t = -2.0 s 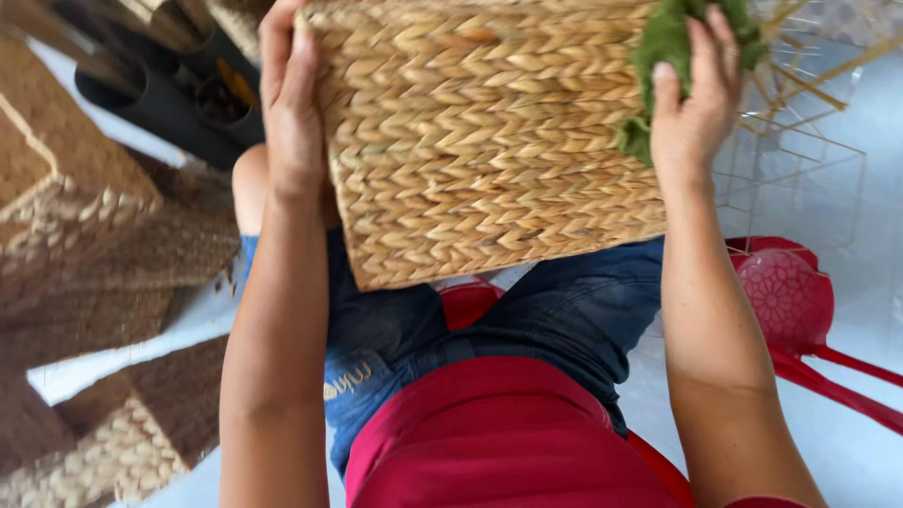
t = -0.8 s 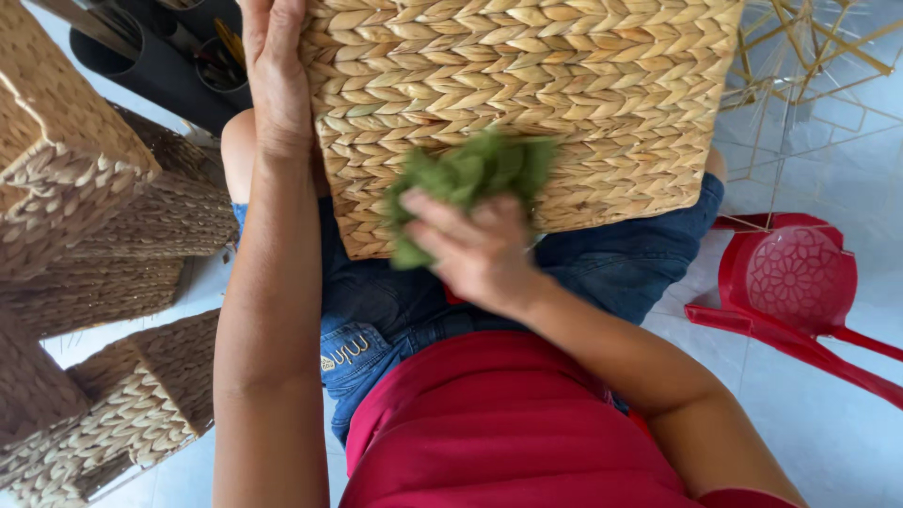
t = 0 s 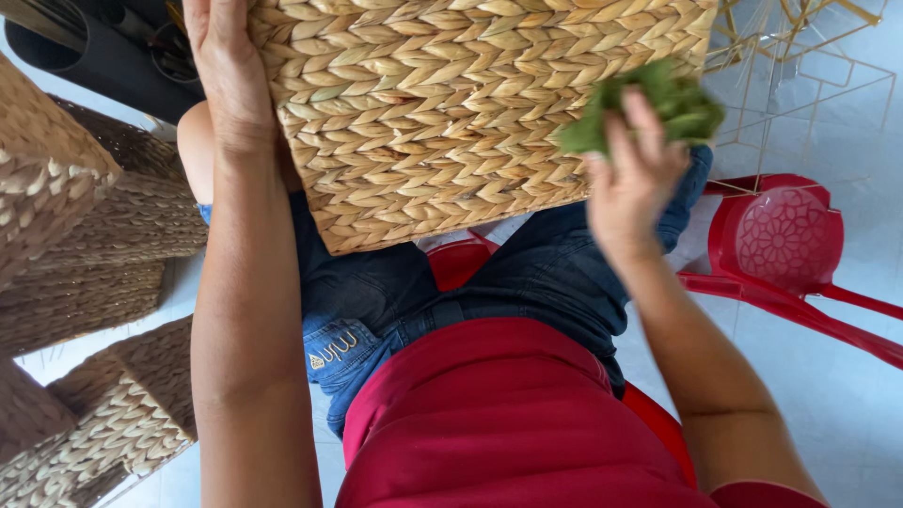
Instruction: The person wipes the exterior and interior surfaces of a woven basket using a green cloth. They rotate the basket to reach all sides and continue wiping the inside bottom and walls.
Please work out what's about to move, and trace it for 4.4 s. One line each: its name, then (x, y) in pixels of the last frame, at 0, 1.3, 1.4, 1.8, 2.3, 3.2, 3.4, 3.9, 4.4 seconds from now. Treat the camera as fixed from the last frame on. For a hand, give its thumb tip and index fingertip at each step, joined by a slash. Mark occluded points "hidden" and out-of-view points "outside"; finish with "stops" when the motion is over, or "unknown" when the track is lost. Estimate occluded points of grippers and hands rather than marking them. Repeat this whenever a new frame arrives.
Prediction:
woven rectangular basket: hidden (485, 87) (486, 82) (532, 66) (587, 40) hidden hidden outside outside
green cloth: (646, 113) outside outside (746, 19) (740, 173) (660, 93) (641, 93) (643, 94) (631, 91)
right hand: (589, 148)/(603, 116) (401, 0)/outside outside outside outside (697, 51)/(667, 27) (676, 46)/(646, 29) (670, 41)/(643, 25) (658, 33)/(620, 22)

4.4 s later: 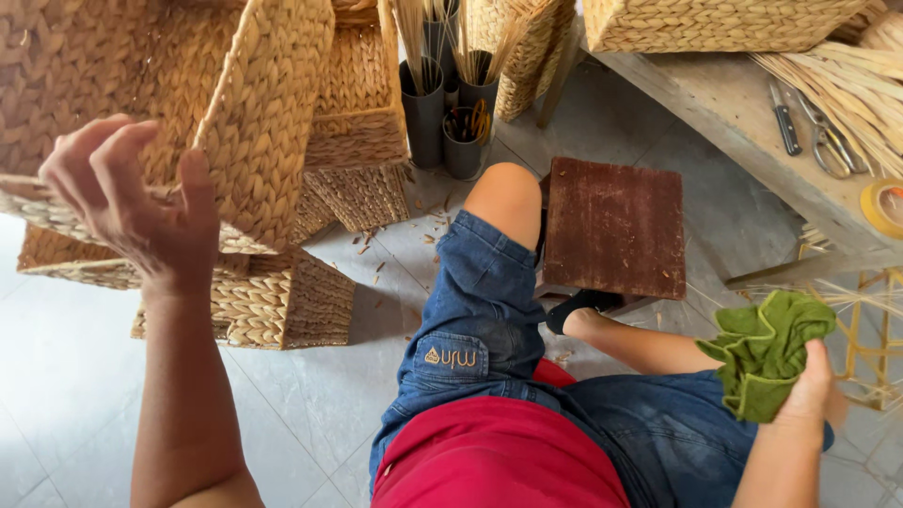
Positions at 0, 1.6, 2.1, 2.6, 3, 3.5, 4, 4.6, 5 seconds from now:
woven rectangular basket: (713, 24) hidden hidden (712, 181) (667, 280) (700, 282) (710, 288) (678, 290) (672, 295)
green cloth: (769, 350) (679, 335) (689, 321) (815, 369) (744, 469) (892, 435) (551, 215) (892, 384) (869, 417)
right hand: (818, 322)/(786, 296) (710, 326)/(694, 314) (722, 308)/(708, 295) outside (808, 415)/(792, 396) outside (510, 252)/(512, 204) (891, 383)/outside (864, 414)/outside

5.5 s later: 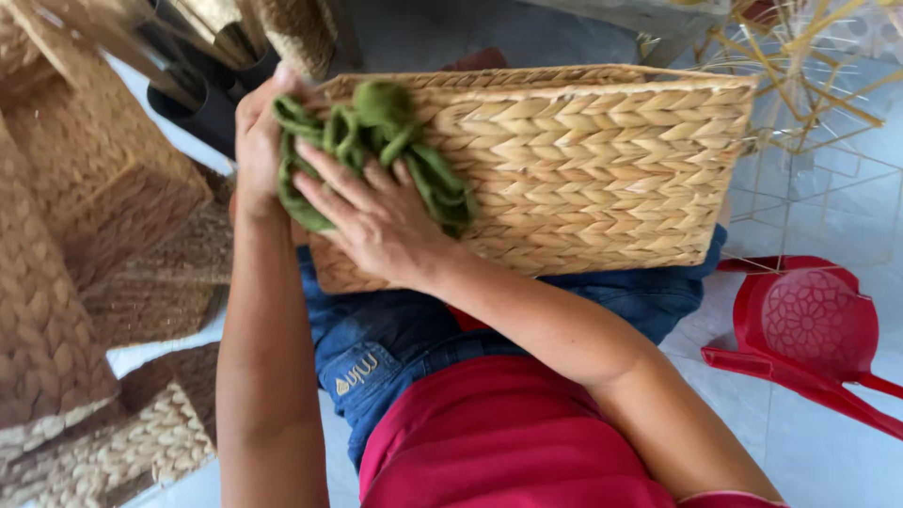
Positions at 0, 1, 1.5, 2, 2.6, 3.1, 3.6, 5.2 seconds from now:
woven rectangular basket: (522, 176) (525, 174) (519, 177) (524, 169) (501, 184) (518, 171) (530, 168) (529, 172)
green cloth: (370, 158) (438, 200) (614, 209) (444, 242) (645, 186) (612, 140) (435, 134) (566, 236)
left hand: (282, 73)/(309, 112) (295, 73)/(314, 115) (302, 83)/(318, 124) (295, 77)/(306, 119) (297, 94)/(307, 131) (284, 82)/(313, 124) (284, 73)/(320, 118) (306, 83)/(328, 106)
right hand: (350, 215)/(312, 176) (410, 254)/(393, 231) (582, 261)/(574, 238) (416, 306)/(393, 276) (605, 231)/(610, 198) (541, 166)/(554, 127) (419, 201)/(392, 169) (516, 290)/(503, 263)

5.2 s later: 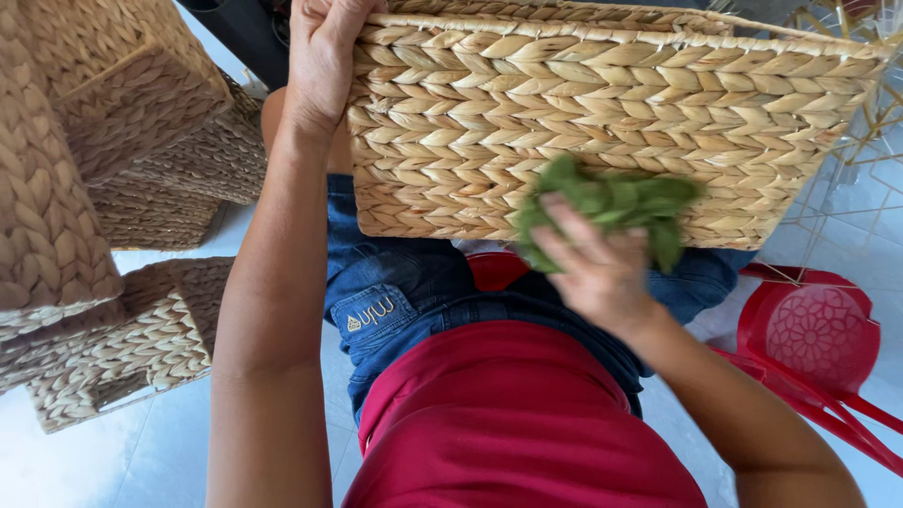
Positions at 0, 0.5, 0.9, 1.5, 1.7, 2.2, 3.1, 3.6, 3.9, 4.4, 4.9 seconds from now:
woven rectangular basket: (593, 134) (590, 135) (588, 135) (585, 136) (578, 127) (548, 131) (539, 118) (564, 109) (597, 104) (612, 84) (598, 84)
green cloth: (610, 212) (535, 201) (731, 182) (593, 140) (766, 130) (741, 78) stops
metal scissors: hidden hidden hidden hidden hidden outside outside outside (773, 46) (860, 168) (610, 200)
right hand: (544, 260)/(539, 230) (515, 252)/(491, 230) (659, 208)/(681, 168) (550, 177)/(538, 127) (734, 152)/(770, 97) outside outside (804, 126)/(784, 109) (832, 152)/(824, 125) (825, 186)/(870, 158) (635, 244)/(629, 176)

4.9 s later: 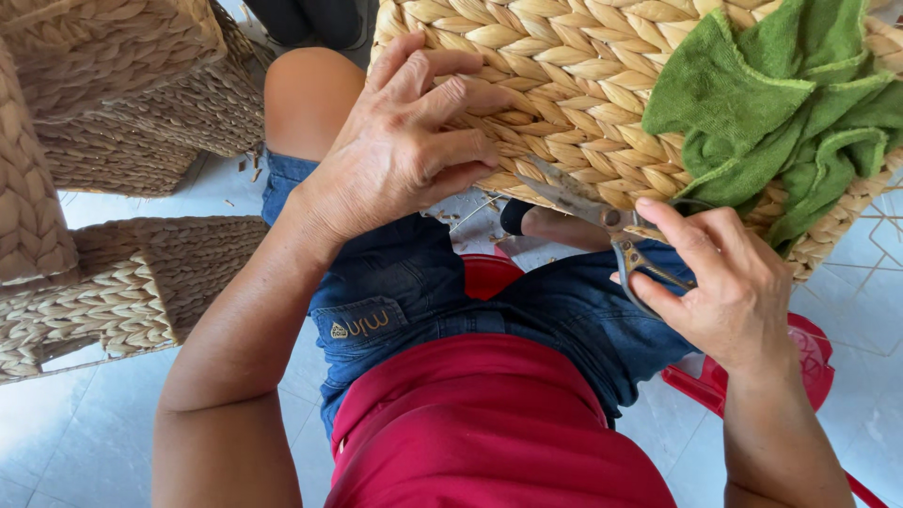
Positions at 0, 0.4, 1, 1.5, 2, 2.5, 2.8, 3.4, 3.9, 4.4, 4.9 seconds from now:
woven rectangular basket: (635, 106) (628, 113) (637, 108) (645, 113) (579, 160) (630, 123) (668, 87) (635, 115) (592, 114) (617, 119) (616, 123)
green cloth: (776, 113) (776, 113) (776, 113) (776, 113) (776, 113) (776, 113) (765, 123) (470, 74) (851, 151) (616, 106) (740, 191)
metal scissors: (621, 226) (604, 223) (600, 248) outside outside outside outside outside hidden hidden hidden
left hand: (474, 176)/(481, 157) (483, 173)/(484, 156) (483, 135)/(478, 121) (450, 131)/(454, 125) (395, 167)/(403, 159) (437, 159)/(432, 121) (436, 96)/outside (384, 86)/(363, 1) (384, 105)/(361, 39) (381, 109)/(354, 40) (364, 111)/(345, 43)
right hand: (634, 271)/(645, 205) (618, 271)/(618, 203) (629, 282)/(634, 220) (899, 137)/outside outside outside (690, 194)/(743, 95) (440, 90)/(428, 42) (838, 145)/(897, 102) (596, 104)/(592, 57) (682, 196)/(708, 162)

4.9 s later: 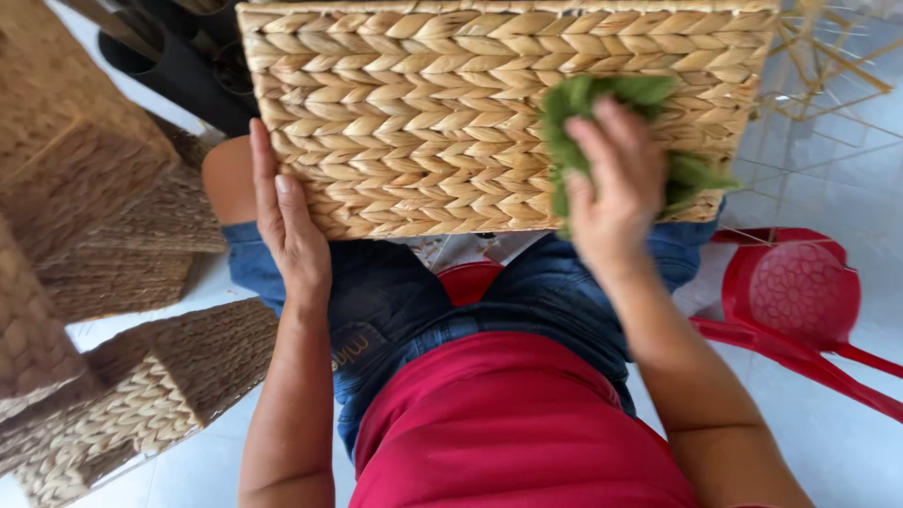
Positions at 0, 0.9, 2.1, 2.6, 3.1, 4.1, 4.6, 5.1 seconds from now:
woven rectangular basket: (501, 120) (502, 127) (489, 124) (477, 113) (472, 135) (561, 86) (579, 114) (570, 130)
green cloth: (621, 141) (671, 162) (538, 74) (682, 124) (696, 195) (650, 249) (783, 61) (487, 164)
left hand: (284, 176)/(254, 128) (289, 181)/(261, 139) (282, 185)/(250, 136) (288, 171)/(249, 120) (678, 65)/(681, 26) outside outside/(354, 21) outside/(336, 54)
right hand: (581, 162)/(584, 127) (645, 180)/(659, 149) (491, 138)/(498, 91) (690, 110)/(705, 65) (734, 160)/(728, 146) (717, 182)/(712, 146) (776, 118)/(833, 39) (397, 203)/(367, 175)

